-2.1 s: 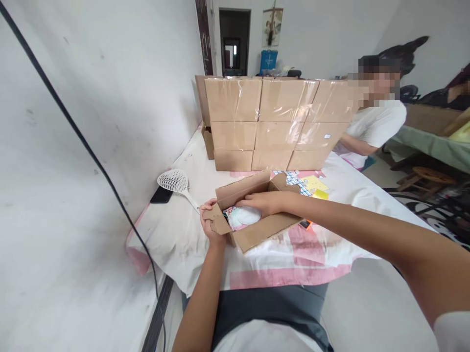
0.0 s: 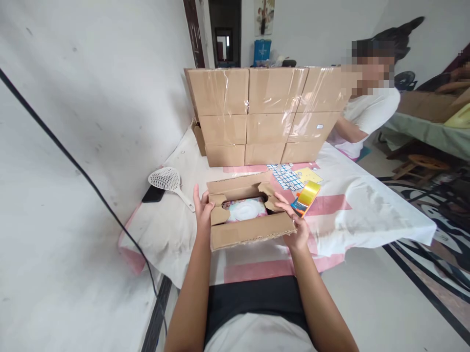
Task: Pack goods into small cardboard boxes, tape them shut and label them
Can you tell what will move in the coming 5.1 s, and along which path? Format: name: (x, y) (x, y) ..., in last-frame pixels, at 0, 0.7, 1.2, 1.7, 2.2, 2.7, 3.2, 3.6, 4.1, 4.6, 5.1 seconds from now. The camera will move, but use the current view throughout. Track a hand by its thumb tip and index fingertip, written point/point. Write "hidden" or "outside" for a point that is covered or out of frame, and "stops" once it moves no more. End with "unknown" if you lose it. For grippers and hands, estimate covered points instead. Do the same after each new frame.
small cardboard box: (248, 213) (245, 212) (245, 213) (246, 212) (246, 210) (247, 207) (247, 205) (243, 199) (239, 197) stops
tape dispenser with yellow roll: (306, 198) (306, 198) (306, 198) (306, 198) (306, 198) (306, 198) (310, 200) (303, 195) (296, 212) (304, 202) (305, 197)
left hand: (213, 200)/(198, 184) (216, 205)/(217, 200) (217, 212)/(220, 197) (218, 205)/(216, 194) (217, 205)/(218, 196) (261, 226)/(260, 207) (253, 217)/(246, 201) (240, 206)/(241, 192) (288, 222)/(290, 232) (280, 241)/(280, 251) (244, 236)/(246, 237)
right hand: (294, 213)/(271, 199) (275, 207)/(283, 188) (275, 209)/(278, 186) (276, 208)/(276, 196) (273, 213)/(274, 201) (310, 202)/(321, 198) (308, 203)/(311, 199) (295, 193)/(296, 189) (306, 203)/(285, 210) (330, 192)/(302, 201) unknown

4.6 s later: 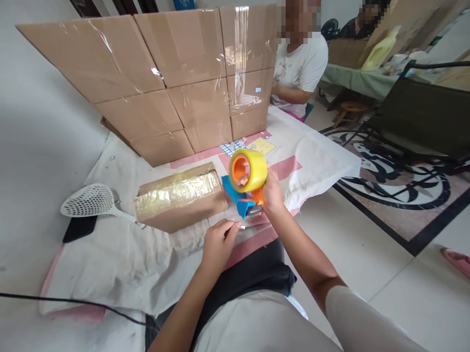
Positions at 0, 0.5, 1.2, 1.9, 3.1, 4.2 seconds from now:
tape dispenser with yellow roll: (247, 182) (252, 175) (256, 169) stops
small blue-edged label: hidden hidden hidden hidden (256, 144) (217, 193)
left hand: (239, 227)/(242, 235) (192, 242)/(197, 241) (209, 216)/(213, 218) (194, 219)/(187, 208) (210, 203)/(210, 186) (195, 216)/(198, 201)

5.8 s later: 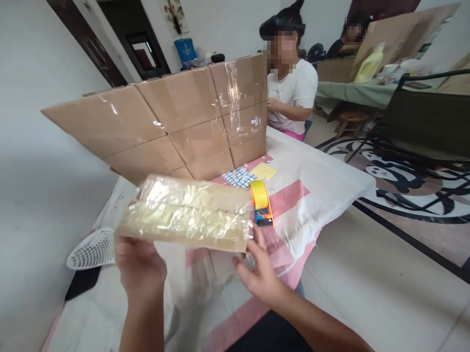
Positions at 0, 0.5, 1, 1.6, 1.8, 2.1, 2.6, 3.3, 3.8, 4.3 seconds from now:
small cardboard box: (189, 215) (320, 163) (281, 137) stops
small cardboard box with torn flaps: hidden hidden hidden (125, 170) (125, 168) (123, 167) (108, 177) (95, 188) (127, 203) (169, 222)
white and brown snack packet: hidden hidden hidden hidden hidden hidden (131, 169) (123, 175) (55, 137) (165, 223)
left hand: (128, 232)/(138, 205) (296, 135)/(297, 141) (193, 187)/(201, 189) (117, 179)/(104, 166) (118, 175)/(118, 168) (119, 175)/(117, 169) (93, 185)/(89, 186) (70, 195)/(68, 196) unknown
right hand: (237, 256)/(235, 224) (321, 185)/(341, 169) (278, 148)/(280, 145) (113, 196)/(111, 199) (125, 190)/(133, 181) (133, 179)/(148, 170) (125, 179)/(128, 161) (119, 175)/(124, 169) (84, 129)/(106, 136) (182, 204)/(184, 211)

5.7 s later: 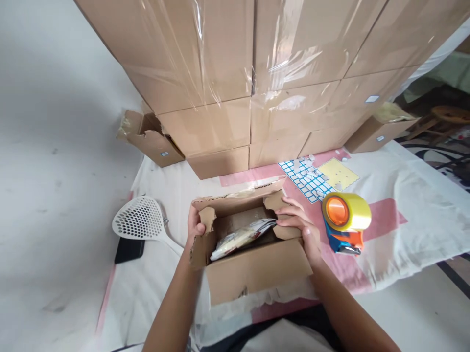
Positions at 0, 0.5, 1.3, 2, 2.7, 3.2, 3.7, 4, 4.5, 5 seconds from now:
tape dispenser with yellow roll: (345, 221) (345, 221) (345, 221) (341, 226) (322, 255) (334, 246) (346, 236) (343, 226) stops
small cardboard box with torn flaps: (250, 244) (253, 242) (249, 223) (245, 226) (245, 235) (245, 235) (245, 235) (245, 235) (245, 235) (246, 223)
right hand: (305, 227)/(278, 227) (328, 238)/(285, 231) (282, 223)/(290, 195) (348, 226)/(342, 218) (359, 261)/(325, 256) unknown

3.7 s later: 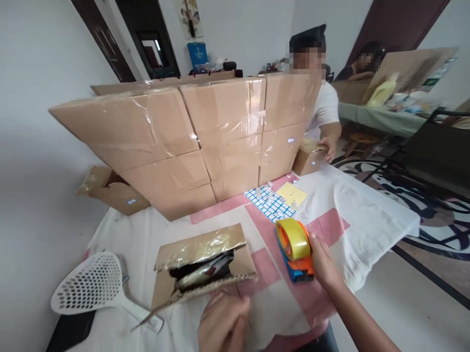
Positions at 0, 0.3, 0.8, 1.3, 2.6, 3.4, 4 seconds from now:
small cardboard box with torn flaps: (203, 269) (203, 269) (203, 269) (204, 256) (203, 253) (206, 256) (208, 254)
small blue-edged label: hidden hidden hidden hidden hidden (275, 234) (250, 243)
left hand: (238, 302)/(246, 302) (220, 300)/(218, 288) (233, 307)/(233, 297) (194, 268)/(202, 245) (204, 267)/(208, 241) (235, 268)/(238, 259) (232, 268)/(236, 258)
right hand: (307, 231)/(300, 248) (315, 238)/(307, 228) (236, 305)/(231, 313) (241, 260)/(243, 264) (298, 182)/(295, 179) (278, 235)/(277, 234) (252, 249)/(250, 249)

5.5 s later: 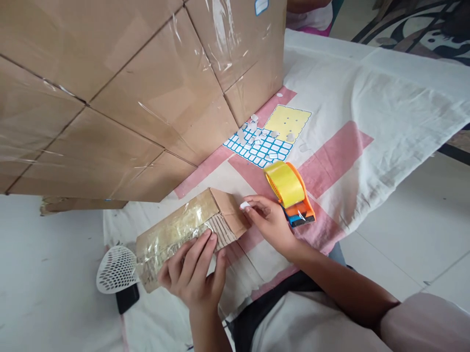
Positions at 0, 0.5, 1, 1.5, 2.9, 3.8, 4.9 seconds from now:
small blue-edged label: (245, 205) (249, 208) (234, 208) (236, 209) (233, 211) stops
right hand: (245, 208)/(242, 200) (249, 209)/(245, 210) (238, 210)/(229, 210) (238, 209)/(234, 213) (240, 212)/(231, 214) (244, 217)/(231, 217) (236, 217)/(229, 213)

